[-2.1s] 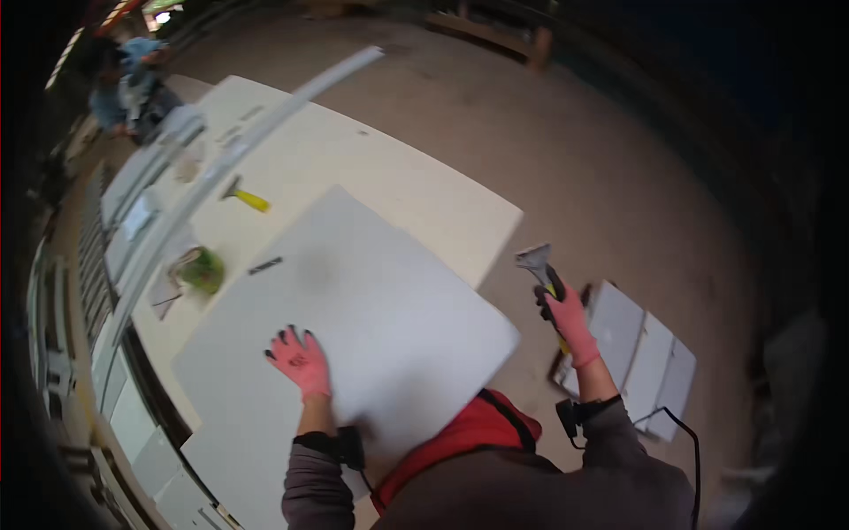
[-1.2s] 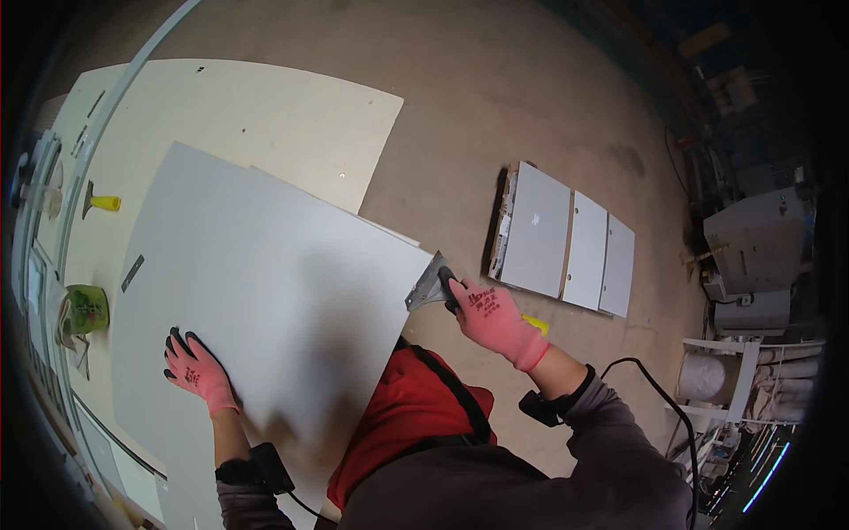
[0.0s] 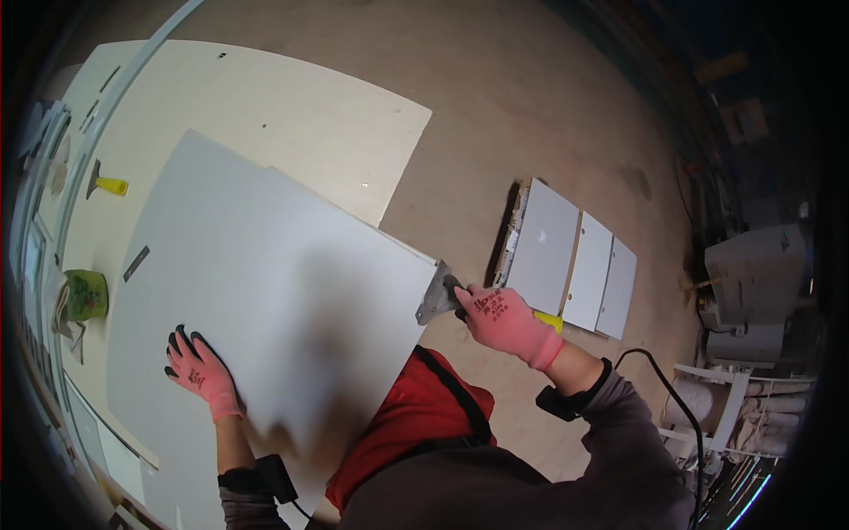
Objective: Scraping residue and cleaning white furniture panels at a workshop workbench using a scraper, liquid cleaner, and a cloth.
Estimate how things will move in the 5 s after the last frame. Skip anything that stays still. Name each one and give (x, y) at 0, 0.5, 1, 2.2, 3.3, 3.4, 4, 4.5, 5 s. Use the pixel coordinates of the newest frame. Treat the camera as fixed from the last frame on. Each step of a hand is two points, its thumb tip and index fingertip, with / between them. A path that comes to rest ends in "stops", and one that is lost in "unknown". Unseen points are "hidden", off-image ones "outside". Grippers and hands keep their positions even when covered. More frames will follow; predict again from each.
yellow-handled scraper: (480, 305) (446, 264) (412, 230) (347, 158) (282, 236) (277, 242) (195, 370) (155, 450) (138, 472)
large white furniture panel: (302, 331) (303, 333) (312, 334) (317, 347) (315, 379) (318, 378) (319, 383) (291, 401) (276, 393)
left hand: (194, 339)/(178, 330) (201, 343)/(184, 332) (209, 344)/(191, 335) (220, 347)/(200, 337) (232, 464)/(214, 467) (238, 481)/(221, 485) outside outside outside
right hand: (469, 315)/(462, 290) (436, 272)/(422, 250) (400, 239)/(383, 220) (335, 175)/(321, 170) (284, 257)/(267, 256) (281, 263)/(263, 262) (201, 384)/(197, 381) (161, 461)/(161, 453) (145, 483)/(147, 479)

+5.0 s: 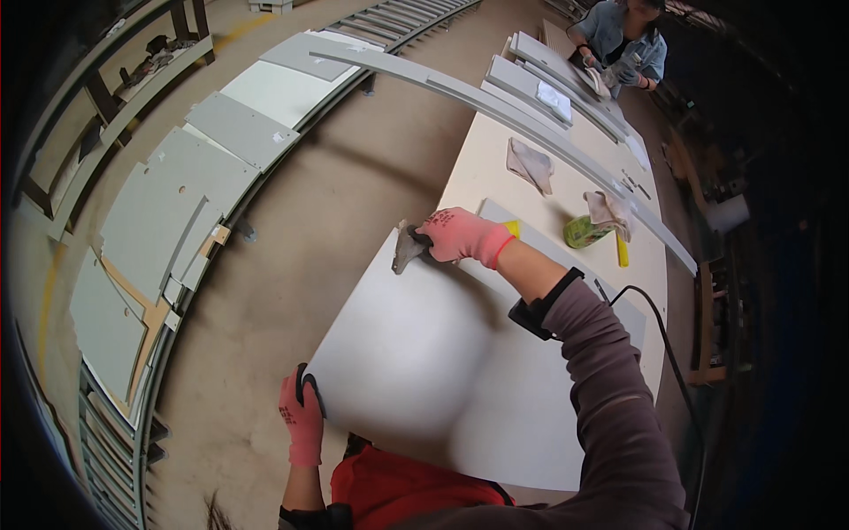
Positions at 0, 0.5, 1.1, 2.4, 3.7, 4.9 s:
yellow-handled scraper: (451, 238) (560, 358) (620, 469) (610, 470) (559, 435) (475, 409)
large white furniture panel: (480, 378) (490, 394) (522, 408) (470, 358) stops
left hand: (306, 384)/(302, 368) (387, 440)/(365, 425) (478, 454)/(486, 434) (479, 450)/(487, 431) (416, 488)/(399, 477) (384, 480)/(367, 469)
right hand: (438, 244)/(427, 237) (552, 364)/(544, 337) (612, 477)/(600, 475) (598, 479)/(589, 477) (541, 454)/(530, 448) (451, 424)/(437, 417)

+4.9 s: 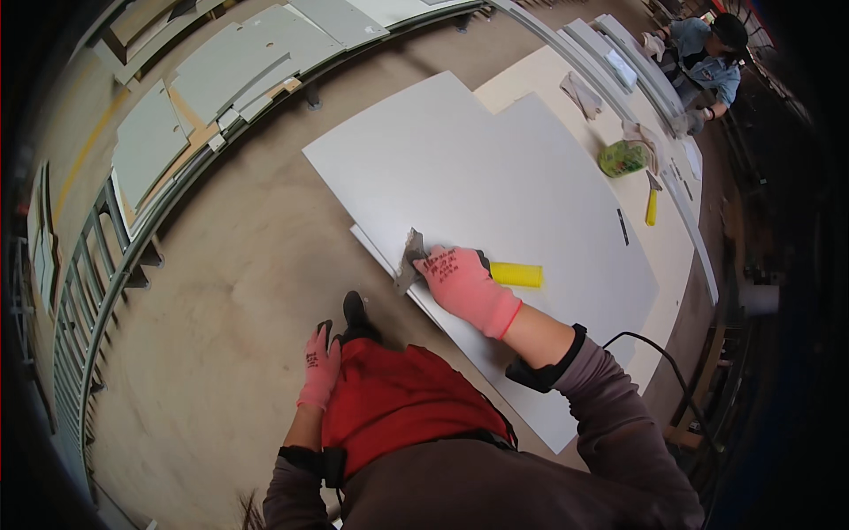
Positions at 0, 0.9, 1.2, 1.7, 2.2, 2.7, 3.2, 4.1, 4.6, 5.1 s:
yellow-handled scraper: (466, 270) (405, 186) (420, 214) (348, 101) (354, 164) (309, 213) (311, 212) (386, 157) (469, 110) (510, 166)
large white furniture panel: (480, 245) (480, 245) (480, 245) (480, 245) (480, 245) (480, 245) (480, 245) (504, 286) (485, 294) (475, 296)
left hand: (337, 343)/(326, 324) (314, 291)/(307, 273) (307, 272)/(300, 257) (279, 192)/(285, 182) (297, 159)/(308, 155) (305, 185)/(325, 178) (315, 177)/(323, 181) (323, 165)/(328, 172) (316, 170)/(316, 178) (308, 178)/(308, 185)
right hand: (434, 275)/(423, 265) (373, 194)/(366, 187) (386, 214)/(376, 205) (333, 100)/(335, 80) (343, 162)/(355, 142) (307, 199)/(326, 185) (314, 188)/(331, 178) (388, 131)/(394, 134) (469, 87)/(472, 91) (516, 144)/(527, 145)

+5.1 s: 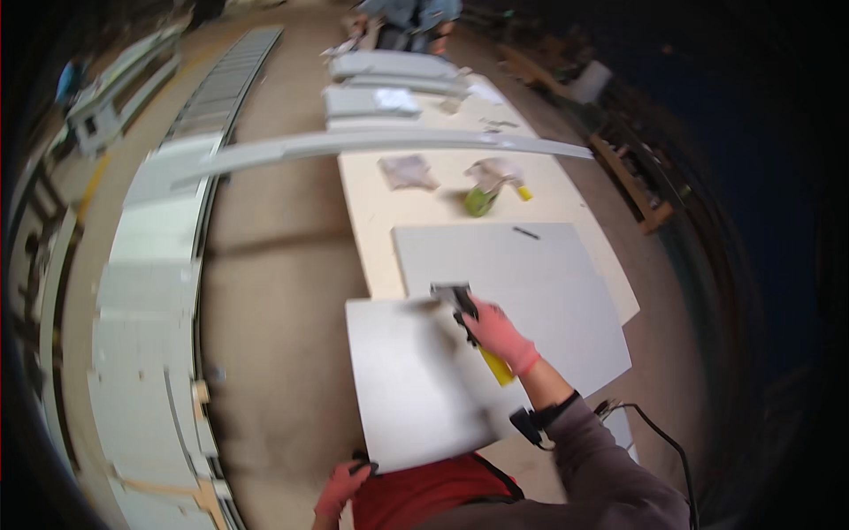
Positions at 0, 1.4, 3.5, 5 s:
yellow-handled scraper: (478, 331) (604, 261) stops
large white furniture panel: (494, 371) (503, 365) (571, 336) (571, 336)
beige cleaning cloth: (495, 174) (495, 174) (591, 318) (583, 308)
green plastic bottle with yellow cap: (480, 199) (480, 199) (480, 199) (531, 268)
left hand: (370, 469)/(365, 467) (347, 408)/(339, 420) (442, 185)/(415, 163) (533, 254)/(523, 239)
right hand: (467, 316)/(466, 302) (554, 214)/(563, 185) (585, 334)/(596, 320) (586, 316)/(570, 314)

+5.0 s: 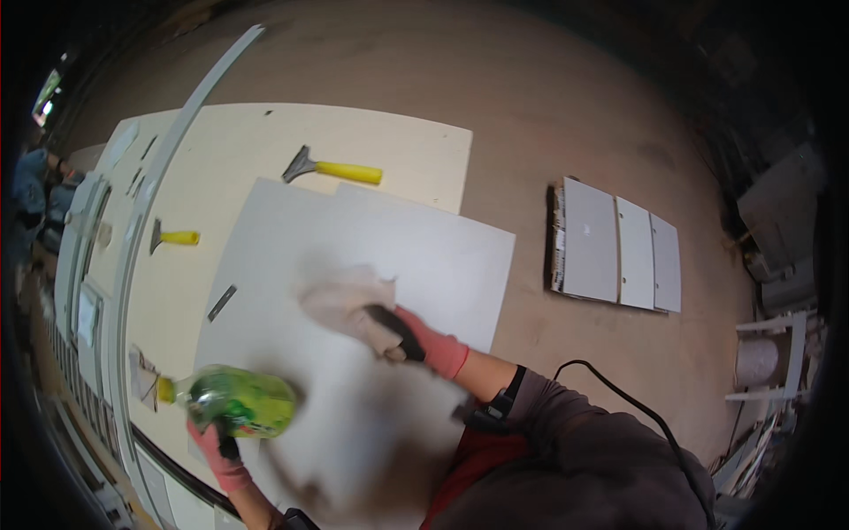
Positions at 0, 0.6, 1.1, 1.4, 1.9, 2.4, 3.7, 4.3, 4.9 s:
beige cleaning cloth: (353, 305) (374, 339) (392, 345) (391, 348) (437, 343) (477, 227) (482, 231) (369, 204) (303, 244)
green plastic bottle with yellow cap: (236, 401) (392, 442) (392, 454) (386, 447) (365, 427) (320, 421) (313, 423) hidden hidden
left hand: (210, 421)/(199, 394) (371, 422)/(380, 415) (381, 427)/(386, 421) (381, 425)/(383, 419) (379, 450)/(347, 409) (331, 438)/(283, 409) (317, 432)/(300, 415) unknown
right hand: (363, 319)/(348, 328) (406, 324)/(372, 339) (418, 322)/(381, 339) (417, 324)/(378, 341) (469, 343)/(436, 341) (476, 267)/(481, 232) (487, 271)/(499, 240) (381, 236)/(383, 199) (315, 275)/(312, 240)

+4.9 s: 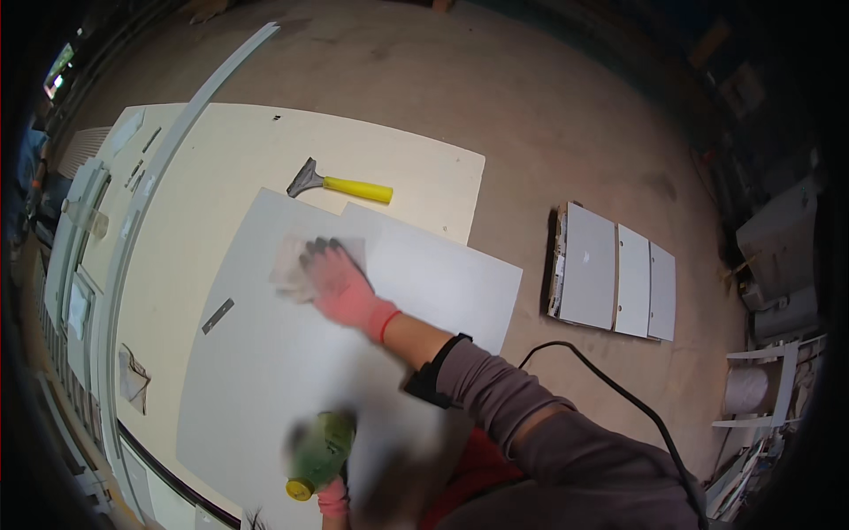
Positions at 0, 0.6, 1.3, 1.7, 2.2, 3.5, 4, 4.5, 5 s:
beige cleaning cloth: (300, 266) (321, 244) (268, 400) (434, 330) (397, 369) outside (371, 402) outside outside
green plastic bottle with yellow cap: hidden (318, 457) outside outside outside outside outside outside outside
right hand: (310, 300)/(309, 263) (333, 274)/(328, 240) (285, 415)/(266, 387) (449, 351)/(447, 315) (417, 390)/(408, 361) outside (372, 422)/(377, 393) outside outside

